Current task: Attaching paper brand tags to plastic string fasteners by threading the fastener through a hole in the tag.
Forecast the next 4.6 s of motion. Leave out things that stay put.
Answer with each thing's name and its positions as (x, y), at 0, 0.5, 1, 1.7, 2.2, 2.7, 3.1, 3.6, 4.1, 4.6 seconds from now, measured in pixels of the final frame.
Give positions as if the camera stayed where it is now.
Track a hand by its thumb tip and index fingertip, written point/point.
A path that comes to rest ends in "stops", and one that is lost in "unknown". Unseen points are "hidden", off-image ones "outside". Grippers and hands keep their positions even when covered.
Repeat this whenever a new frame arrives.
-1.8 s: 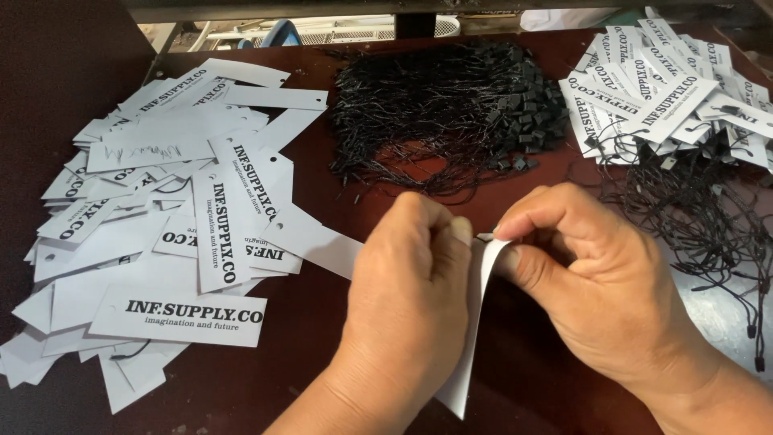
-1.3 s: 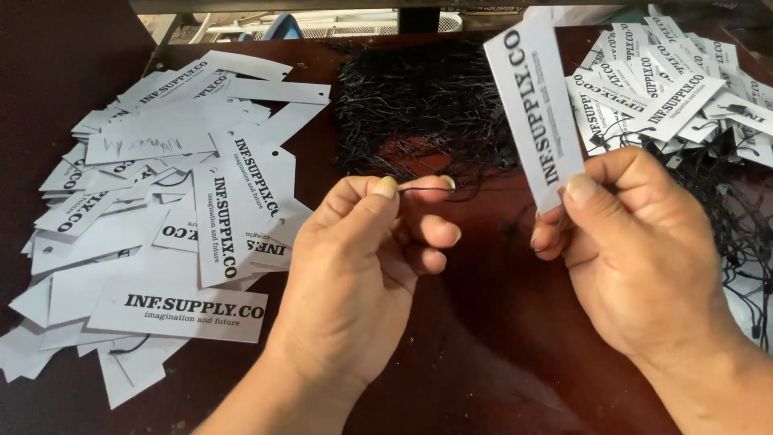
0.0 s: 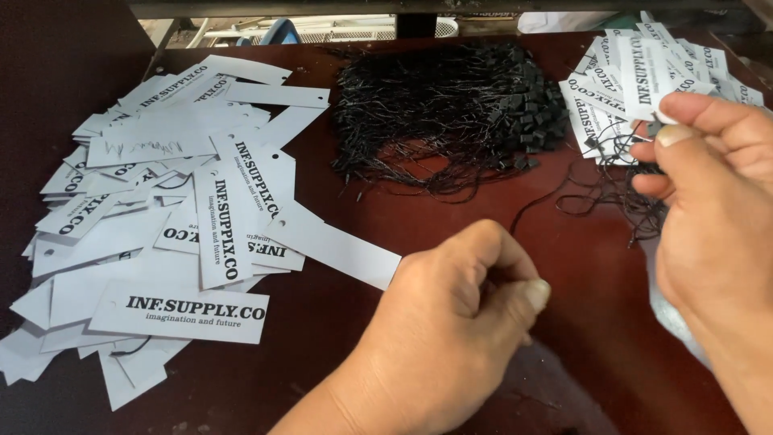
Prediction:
white paper brand tag: (644, 79) (663, 88) (717, 88) (671, 102) stops
black string fastener: (628, 151) (649, 158) (682, 164) hidden hidden hidden hidden hidden hidden hidden
black string fastener: hidden hidden hidden hidden hidden (469, 181) (473, 185) (487, 183) (502, 180) (558, 195)
left hand: (535, 289)/(525, 301) (516, 281)/(509, 293) (519, 289)/(509, 301) (519, 285)/(504, 299) (478, 243)/(481, 235) (412, 169)/(427, 173) (419, 189)/(428, 186) (443, 202)/(446, 195) (479, 189)/(464, 148) (459, 177)/(460, 186)
right hand: (670, 132)/(672, 106) (688, 130)/(686, 111) (720, 123)/(741, 98) (681, 129)/(681, 115) (518, 235)/(504, 184) (511, 189)/(519, 157) (516, 190)/(540, 203) (525, 183)/(549, 195) (532, 177)/(525, 172) (605, 140)/(602, 124)

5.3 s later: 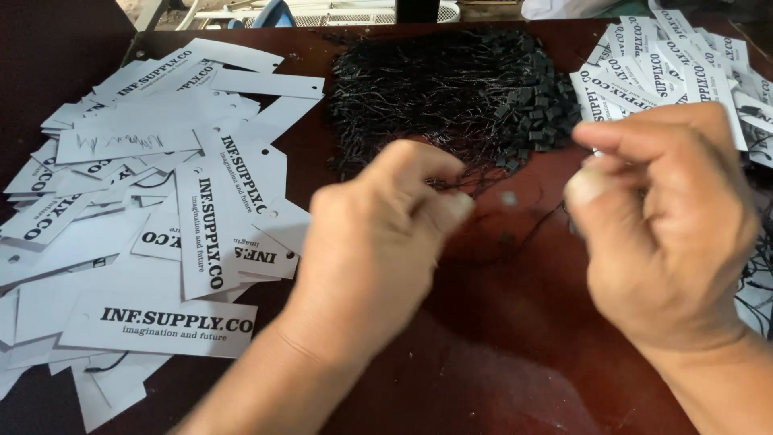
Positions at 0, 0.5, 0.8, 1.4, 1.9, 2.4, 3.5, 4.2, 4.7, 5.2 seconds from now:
white paper brand tag: (286, 224) (286, 224) (286, 224) (322, 252) (312, 234) (316, 215) (521, 304) (510, 303) (492, 302) (606, 264)
black string fastener: (531, 227) (496, 214) (494, 207) (480, 259) (471, 259) (473, 259) (511, 207) (500, 211) (500, 211) (489, 255)
left hand: (460, 202)/(456, 178) (508, 228)/(505, 177) (493, 214)/(496, 186) (268, 234)/(295, 183) (277, 235)/(272, 183) (282, 202)/(259, 225) (510, 223)/(495, 229) (505, 230)/(505, 218) (477, 219)/(502, 226) (494, 232)/(486, 241)
right hand: (599, 161)/(591, 134) (486, 247)/(499, 256) (482, 241)/(490, 252) (499, 218)/(503, 231) (498, 217)/(502, 232) (504, 211)/(502, 222) (515, 209)/(519, 221) (510, 215)/(511, 220) (502, 224)/(509, 227) (501, 247)/(508, 258)

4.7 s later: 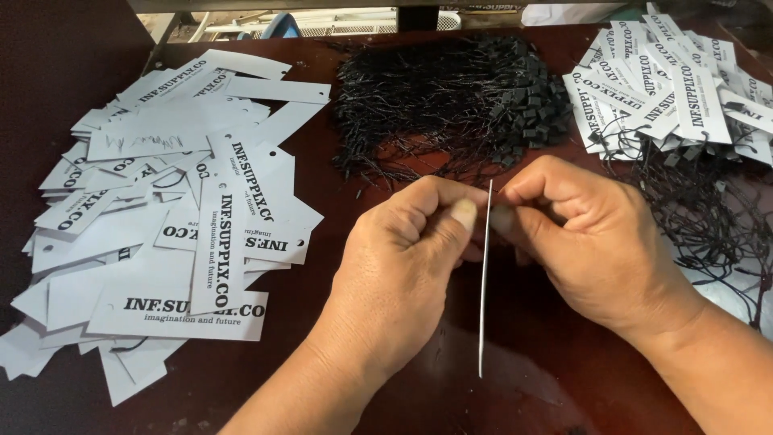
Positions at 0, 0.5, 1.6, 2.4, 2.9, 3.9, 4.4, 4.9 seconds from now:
white paper brand tag: (484, 278) (587, 239) (592, 277) (516, 253) (656, 66) outside (706, 95) (683, 109)
black string fastener: (495, 202) (485, 243) (486, 246) (482, 220) (528, 222) (765, 163) (674, 162) hidden
left hand: (471, 205)/(494, 211) (488, 218)/(480, 225) (491, 220)/(478, 230) (462, 197)/(455, 223) (404, 171)/(413, 201) (451, 225)/(439, 235) (451, 229)/(447, 228) (437, 223)/(440, 222)
right hand: (496, 213)/(503, 216) (495, 232)/(502, 243) (504, 227)/(501, 237) (496, 238)/(502, 224) (607, 132)/(619, 146) outside (726, 113)/(736, 90) (724, 112)/(706, 99)

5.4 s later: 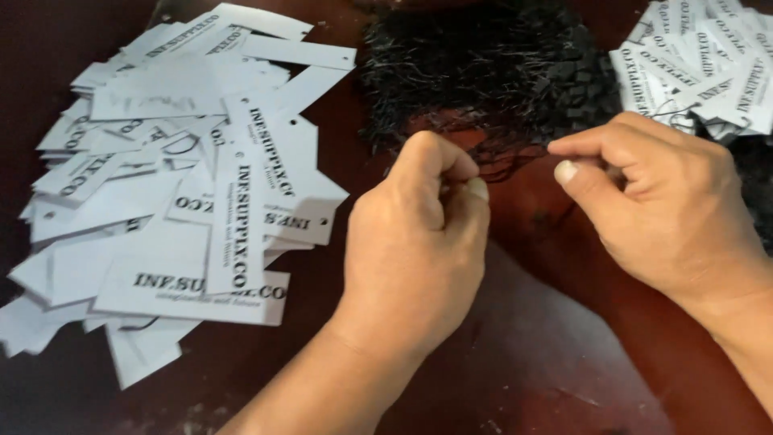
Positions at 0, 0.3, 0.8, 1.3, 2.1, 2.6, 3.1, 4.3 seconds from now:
black string fastener: hidden hidden hidden hidden (539, 166) (539, 166) (546, 164) (540, 186)
left hand: (463, 192)/(462, 193) (520, 215)/(511, 231) (548, 238)/(498, 170) (527, 216)/(505, 150) (516, 212)/(491, 184) (514, 215)/(490, 187) (513, 192)/(507, 137) (509, 177)/(527, 165)
right hand: (572, 162)/(559, 155) (588, 156)/(571, 147) (591, 153)/(574, 127) (560, 171)/(543, 140) (568, 160)/(565, 163) (562, 166)/(556, 136) (567, 167)/(578, 167) (572, 173)/(563, 155)

